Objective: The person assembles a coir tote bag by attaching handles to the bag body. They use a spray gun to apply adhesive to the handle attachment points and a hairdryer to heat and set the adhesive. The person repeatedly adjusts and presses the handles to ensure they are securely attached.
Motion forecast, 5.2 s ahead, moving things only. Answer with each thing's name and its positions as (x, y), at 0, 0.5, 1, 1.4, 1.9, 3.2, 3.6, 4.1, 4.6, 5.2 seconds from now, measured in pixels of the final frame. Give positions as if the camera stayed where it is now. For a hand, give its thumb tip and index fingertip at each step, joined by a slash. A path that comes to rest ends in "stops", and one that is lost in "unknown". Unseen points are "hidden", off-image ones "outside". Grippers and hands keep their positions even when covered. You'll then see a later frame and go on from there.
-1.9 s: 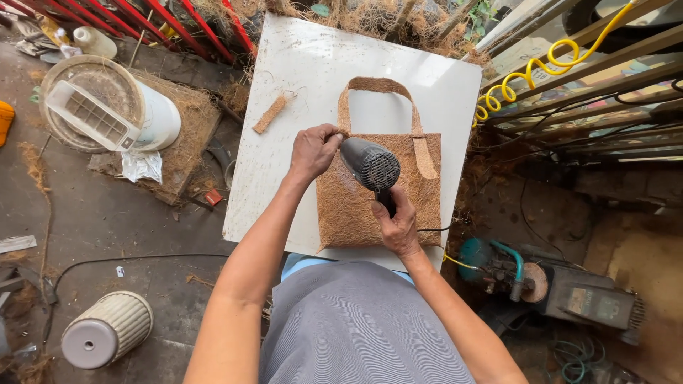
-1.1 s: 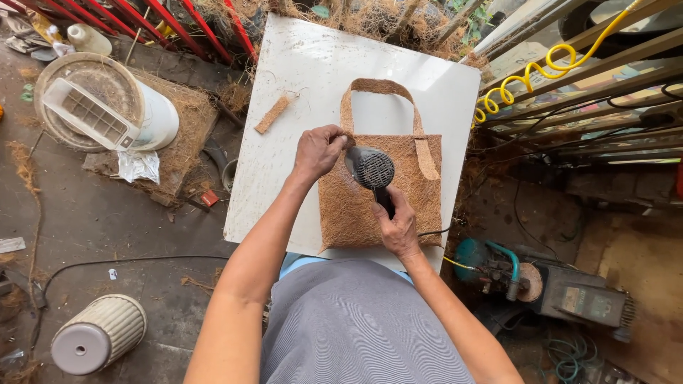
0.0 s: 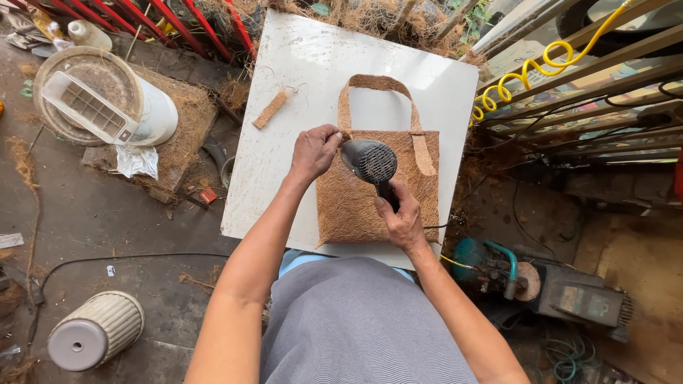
black hair dryer: (372, 165) (388, 187) (521, 170) outside outside hidden hidden hidden hidden hidden
brown coir tote bag: (366, 194) (378, 204) (393, 182) (472, 152) (472, 152) (396, 179) (394, 182) (393, 181) (403, 181) (411, 201)
left hand: (340, 135)/(345, 138) (351, 168)/(345, 164) (368, 167)/(366, 158) (559, 128)/(570, 108) outside (415, 141)/(404, 128) (416, 149)/(414, 149) (422, 154)/(415, 155) (423, 156)/(416, 156) (434, 175)/(428, 177)
right hand: (375, 199)/(379, 186) (389, 221)/(390, 207) (509, 215)/(503, 194) outside outside outside (431, 177)/(435, 175) (423, 184)/(431, 183) (427, 170)/(455, 155) (442, 173)/(456, 148)

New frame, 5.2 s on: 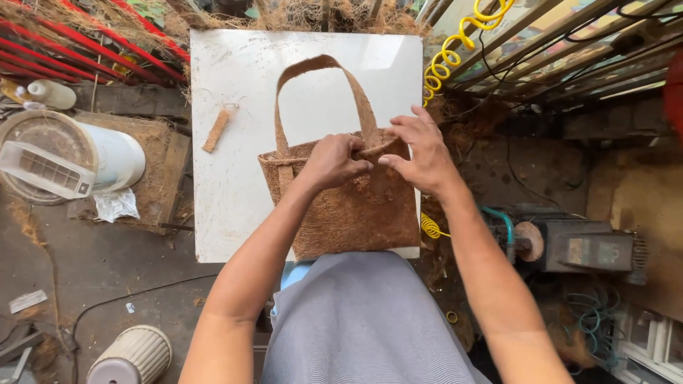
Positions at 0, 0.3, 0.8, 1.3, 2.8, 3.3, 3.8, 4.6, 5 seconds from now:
brown coir tote bag: (344, 198) (347, 203) (353, 200) (351, 200) (303, 192) (353, 188) (358, 184) (360, 185) (358, 191)
left hand: (370, 164)/(364, 167) (374, 174)/(373, 146) (308, 181)/(307, 185) (317, 190)/(315, 189) (270, 199)/(260, 198) (305, 221)/(297, 230) (322, 235)/(317, 245) (319, 238)/(307, 240) (314, 252)/(292, 241)
right hand: (379, 160)/(388, 131) (392, 166)/(399, 157) (400, 167)/(408, 147) (342, 156)/(345, 143) (348, 196)/(353, 174) (393, 192)/(417, 172) (345, 234)/(364, 232) (362, 230)/(366, 232) (407, 215)/(425, 197)

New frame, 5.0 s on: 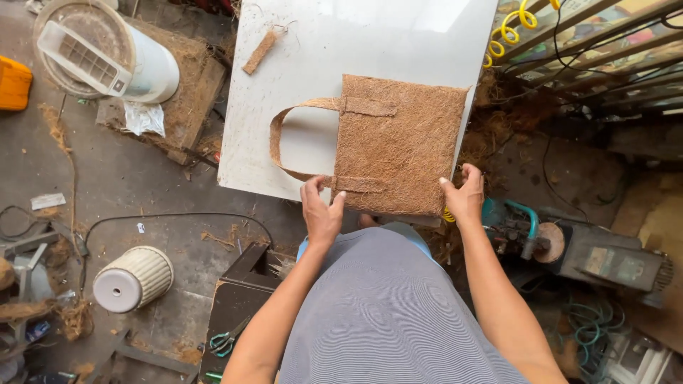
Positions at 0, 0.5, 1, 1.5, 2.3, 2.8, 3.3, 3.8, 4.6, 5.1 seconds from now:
brown coir tote bag: (397, 145) (395, 131) (378, 116) (381, 116) (381, 116) (381, 116) (382, 117) (384, 117) (390, 113) (390, 113)
short coir strip: (259, 52) (259, 52) (259, 52) (259, 52) (366, 120) (417, 157) (414, 156) (414, 152) stops
left hand: (341, 195)/(322, 179) (347, 192)/(336, 186) (381, 188)/(373, 183) (259, 99)/(254, 93) (345, 121)/(353, 115) (367, 152)/(353, 145) (370, 171)/(355, 173) (381, 180)/(379, 171) (384, 168)/(386, 157) (396, 156)/(401, 146)
right hand: (442, 181)/(465, 166) (453, 161)/(466, 146) (430, 127)/(436, 109) (453, 180)/(453, 169) (412, 169)/(427, 146) (420, 160)/(420, 157) stops

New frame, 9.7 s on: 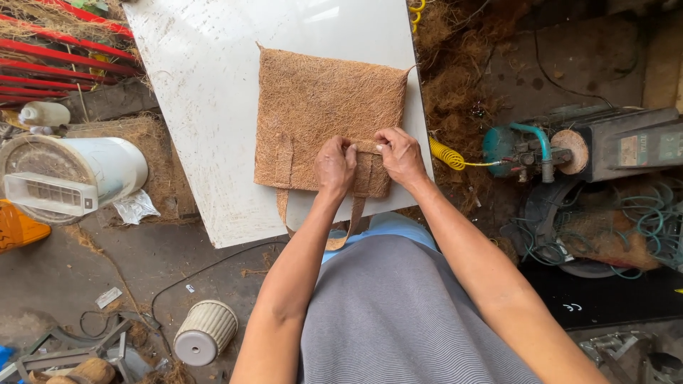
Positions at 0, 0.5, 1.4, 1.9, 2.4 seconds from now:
short coir strip: (366, 146) (365, 147) (314, 174) (263, 258) (236, 329)
left hand: (352, 147)/(349, 147) (354, 149)/(347, 146) (326, 190)/(306, 174) (255, 265)/(246, 252) (236, 334)/(224, 327)
right hand: (380, 147)/(375, 141) (381, 146)/(374, 140) (330, 177)/(332, 158) (276, 263)/(262, 233) (241, 334)/(230, 317)

